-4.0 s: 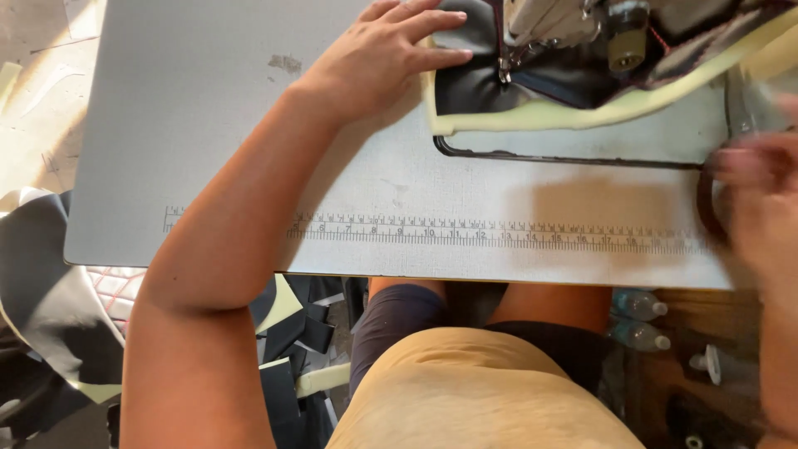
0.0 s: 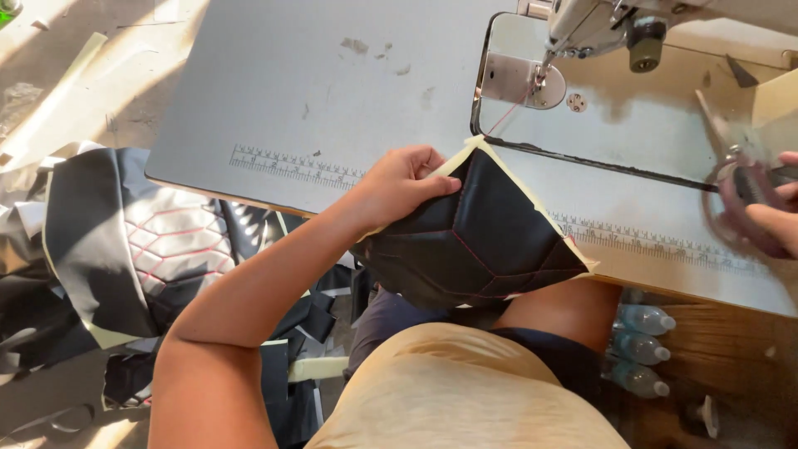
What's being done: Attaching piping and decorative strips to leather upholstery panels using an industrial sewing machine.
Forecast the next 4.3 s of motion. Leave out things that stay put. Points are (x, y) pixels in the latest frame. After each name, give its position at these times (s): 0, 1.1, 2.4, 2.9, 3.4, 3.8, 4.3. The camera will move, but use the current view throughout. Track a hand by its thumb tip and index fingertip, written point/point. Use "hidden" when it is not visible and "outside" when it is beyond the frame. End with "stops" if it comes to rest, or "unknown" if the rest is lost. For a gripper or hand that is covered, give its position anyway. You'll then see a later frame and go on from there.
black quilted leather panel with foam backing: (471, 237) (486, 225) (646, 206) (567, 207) (594, 209) (620, 199) (634, 196)
scissors with maroon and grey handles: (738, 172) (725, 196) (739, 199) (739, 199) (739, 199) hidden hidden
left hand: (456, 181)/(439, 183) (467, 193)/(449, 185) unknown
right hand: (729, 175)/(772, 158) (695, 213)/(717, 199) (682, 290)/(752, 224) (614, 222)/(627, 192) (654, 205)/(659, 178) (676, 165)/(675, 150) (672, 163)/(667, 145)

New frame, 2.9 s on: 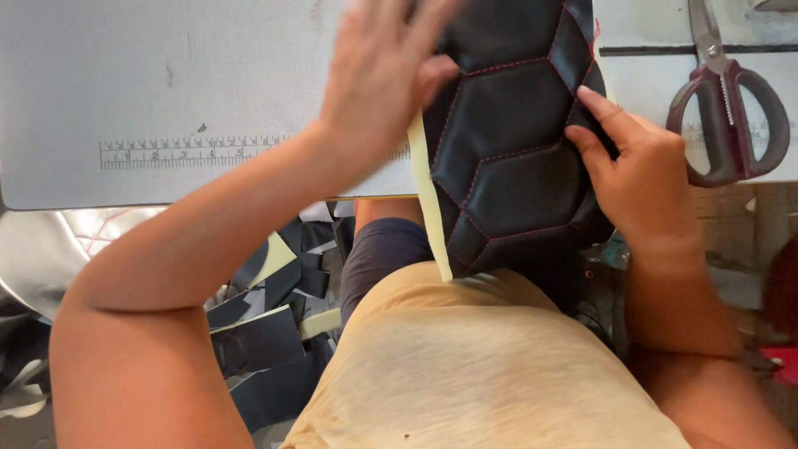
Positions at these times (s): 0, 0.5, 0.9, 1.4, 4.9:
black quilted leather panel with foam backing: (514, 125) (546, 119) (577, 99) (592, 92) (622, 115)
left hand: (441, 60)/outside (454, 73)/(450, 16) (470, 47)/outside (474, 49)/outside (475, 150)/(507, 61)
right hand: (571, 130)/(582, 89) (616, 97)/(620, 60) (640, 37)/(638, 15) (635, 35)/(629, 11) (753, 75)/(779, 74)

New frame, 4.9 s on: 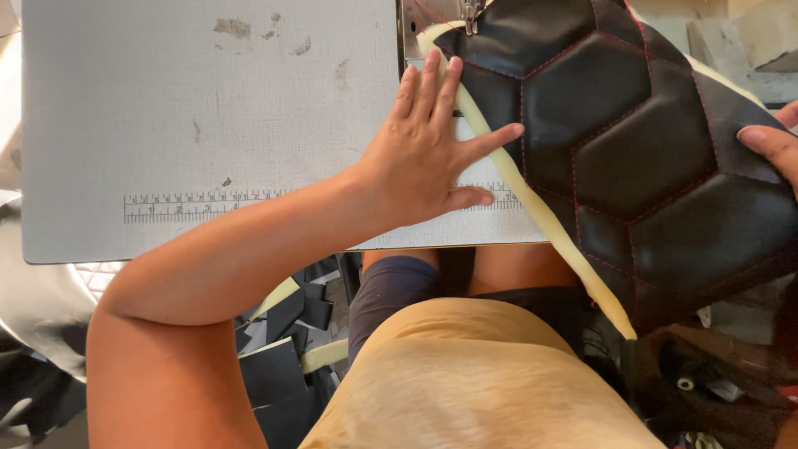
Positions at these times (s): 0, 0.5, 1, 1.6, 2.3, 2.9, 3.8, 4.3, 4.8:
black quilted leather panel with foam backing: (630, 168) (628, 139) (629, 112) (608, 113) (510, 146) (497, 140) (466, 124) stops
left hand: (492, 202)/(522, 123) (494, 191)/(520, 107) (502, 154)/(510, 73) (493, 111)/(493, 50) (482, 137)/(471, 51) (480, 167)/(450, 34) (474, 117)/outside (470, 103)/outside (460, 101)/outside

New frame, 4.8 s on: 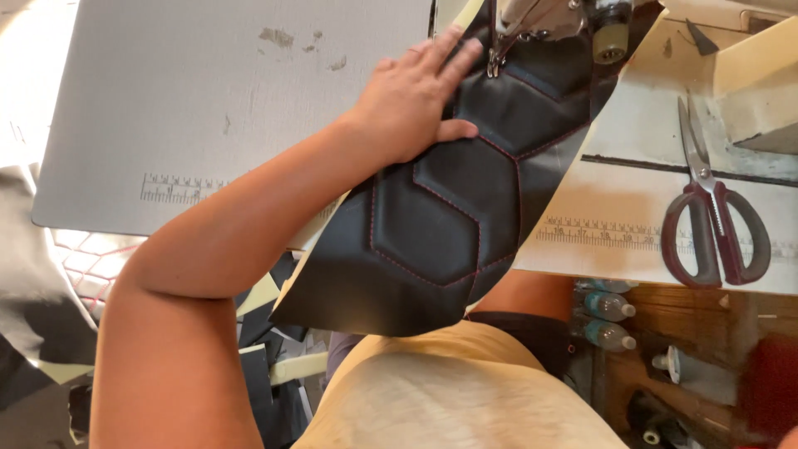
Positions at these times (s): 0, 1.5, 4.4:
black quilted leather panel with foam backing: (474, 156) (374, 79) (404, 152)
left hand: (473, 133)/(470, 42) (459, 139)/(481, 101) (375, 145)/(313, 95)
right hand: (743, 124)/(763, 90) (594, 171)/(649, 204) (574, 129)/(562, 104)

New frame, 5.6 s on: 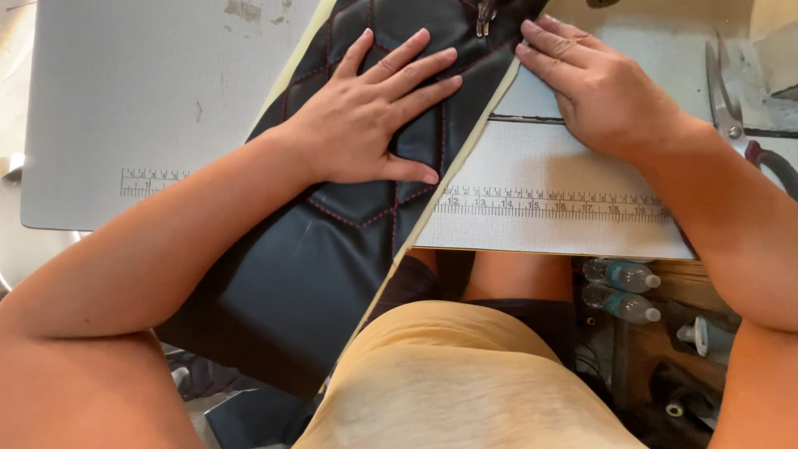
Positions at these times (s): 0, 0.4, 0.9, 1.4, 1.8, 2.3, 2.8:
black quilted leather panel with foam backing: (362, 156) (361, 119) (374, 79) (401, 111) (453, 126) (461, 155) (466, 138)
left hand: (438, 181)/(461, 76) (435, 132)/(457, 25) (443, 102)/(458, 3) (458, 108)/(455, 21) (489, 142)/(469, 48) (500, 165)/(465, 47) (498, 145)/(466, 24)
right hand: (550, 70)/(520, 44) (553, 64)/(529, 45) (543, 66)/(533, 46) (471, 201)/(456, 133) (553, 211)/(523, 149) (558, 210)/(536, 155) (556, 187)/(538, 135)

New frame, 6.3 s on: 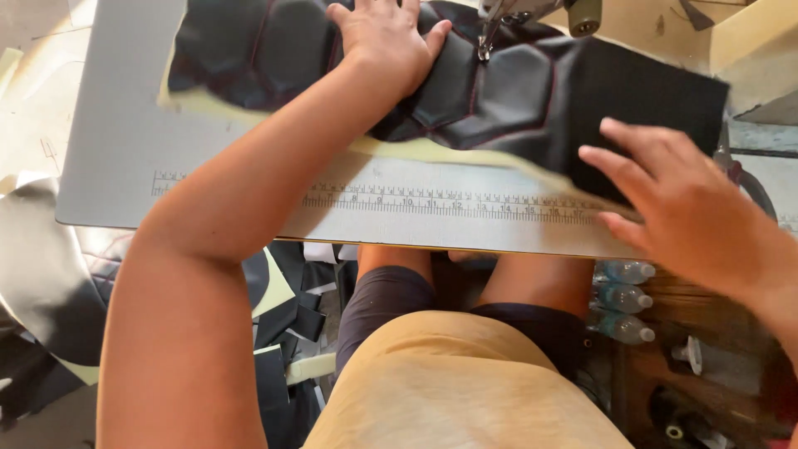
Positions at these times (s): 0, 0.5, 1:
left hand: (449, 22)/outside (443, 134)/(470, 112) (444, 115)/(472, 98)
right hand: (604, 217)/(583, 150) (620, 140)/(566, 125) (625, 125)/(565, 102)

